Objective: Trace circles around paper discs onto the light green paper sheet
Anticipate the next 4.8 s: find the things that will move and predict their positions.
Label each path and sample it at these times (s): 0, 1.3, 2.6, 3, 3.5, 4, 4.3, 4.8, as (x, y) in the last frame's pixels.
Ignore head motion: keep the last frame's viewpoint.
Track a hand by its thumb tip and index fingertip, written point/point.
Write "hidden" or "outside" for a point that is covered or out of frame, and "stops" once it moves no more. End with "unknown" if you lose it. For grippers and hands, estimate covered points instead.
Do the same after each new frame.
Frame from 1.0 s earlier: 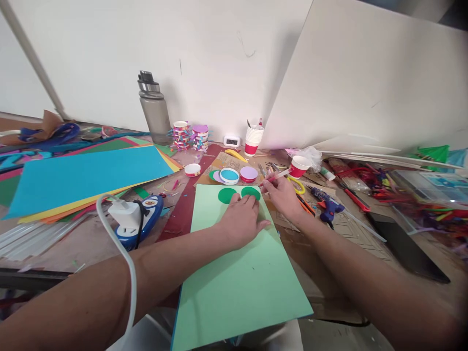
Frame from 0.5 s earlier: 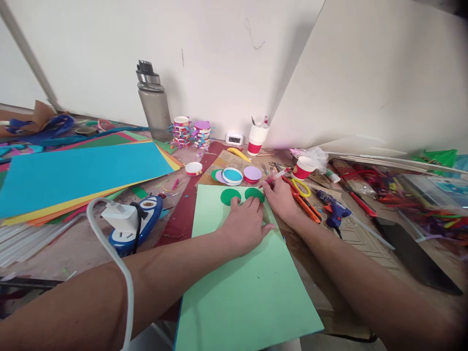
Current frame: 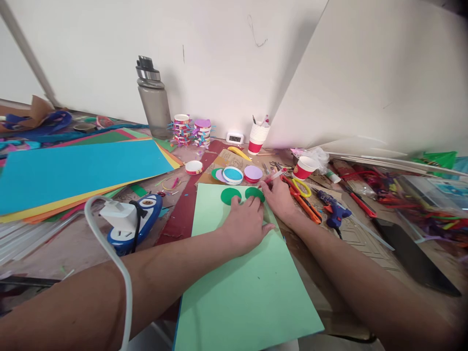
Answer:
red and white pen: (273, 177) (267, 175) (265, 174) (264, 174) (263, 173) (261, 174) (260, 175) (258, 177)
left hand: (273, 224)/(261, 209) (276, 222)/(262, 212) (287, 241)/(265, 215) (288, 249)/(267, 213) stops
right hand: (262, 182)/(262, 185) (255, 180)/(256, 184) (254, 180)/(254, 182) (252, 181)/(253, 183) (250, 182)/(251, 184) (249, 183)/(250, 186) stops

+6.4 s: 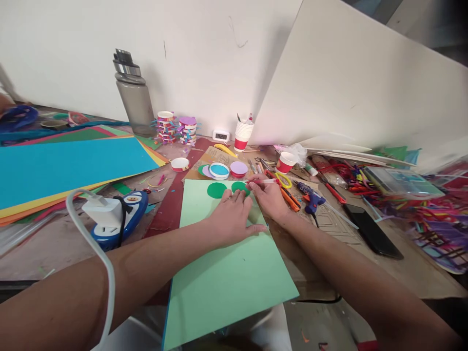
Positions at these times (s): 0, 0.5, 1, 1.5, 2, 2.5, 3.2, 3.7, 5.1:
red and white pen: (265, 181) (263, 183) (264, 182) (253, 183) (250, 183) (251, 183) (258, 182) (262, 181) (255, 185)
left hand: (267, 228)/(248, 207) (236, 181)/(237, 186) (219, 189)/(235, 191) (221, 190)/(234, 194) (222, 190)/(233, 193) (223, 190)/(235, 193) (221, 189)/(236, 191) (223, 188)/(237, 190) (231, 199)/(226, 201)
right hand: (251, 182)/(247, 187) (251, 185)/(245, 189) (250, 184)/(246, 187) (239, 190)/(237, 192) (238, 190)/(236, 191) (240, 191)/(238, 194) (246, 192)/(243, 195) (248, 191)/(247, 193) (243, 189)/(240, 193)

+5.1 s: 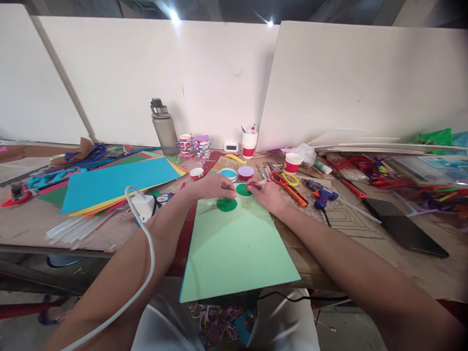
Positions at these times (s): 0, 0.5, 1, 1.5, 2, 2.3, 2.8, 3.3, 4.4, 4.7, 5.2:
red and white pen: (260, 183) (261, 182) (248, 204) (265, 182) (265, 181) (263, 182) (251, 167) (252, 175) stops
dark green paper disc: (244, 189) (238, 192) (229, 191) stops
left hand: (236, 195)/(233, 199) (233, 192)/(235, 194) (225, 193)/(225, 198) (221, 176)/(221, 181) (223, 191)/(230, 194) (224, 194)/(232, 195) (224, 195)/(234, 196) (221, 197)/(234, 196) (222, 199)/(233, 197) (222, 197)/(234, 196) (225, 202)/(235, 195)
right hand: (249, 187)/(246, 191) (248, 185)/(244, 190) (237, 207)/(228, 207) (252, 182)/(247, 183) (253, 182)/(247, 183) (251, 183)/(246, 183) (239, 174)/(238, 180) (239, 178)/(239, 182) stops

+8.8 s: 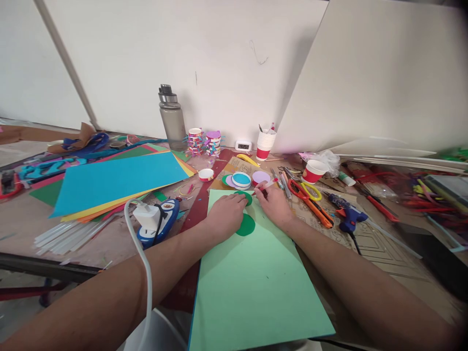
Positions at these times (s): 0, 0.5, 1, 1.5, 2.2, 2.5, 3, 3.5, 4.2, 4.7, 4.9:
left hand: (239, 210)/(247, 202) (239, 210)/(248, 202) (234, 207)/(247, 201) (241, 214)/(247, 207) (215, 175)/(227, 175) (233, 201)/(246, 203) (237, 206)/(245, 208) (239, 207)/(249, 204) stops

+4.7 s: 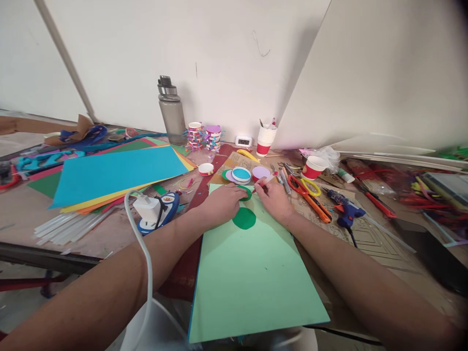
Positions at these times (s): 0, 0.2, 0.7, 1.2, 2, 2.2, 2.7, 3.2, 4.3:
red and white pen: (266, 181) (266, 182) (266, 182) (265, 182) (269, 180) (268, 182) (259, 183) (258, 184) (271, 172)
right hand: (256, 185)/(254, 190) (255, 185)/(255, 192) (256, 186)/(255, 192) (254, 188)/(254, 195) (257, 182)/(254, 186) (257, 181)/(251, 183) (252, 183)/(246, 182) (251, 183)/(244, 182) (258, 175)/(253, 179)

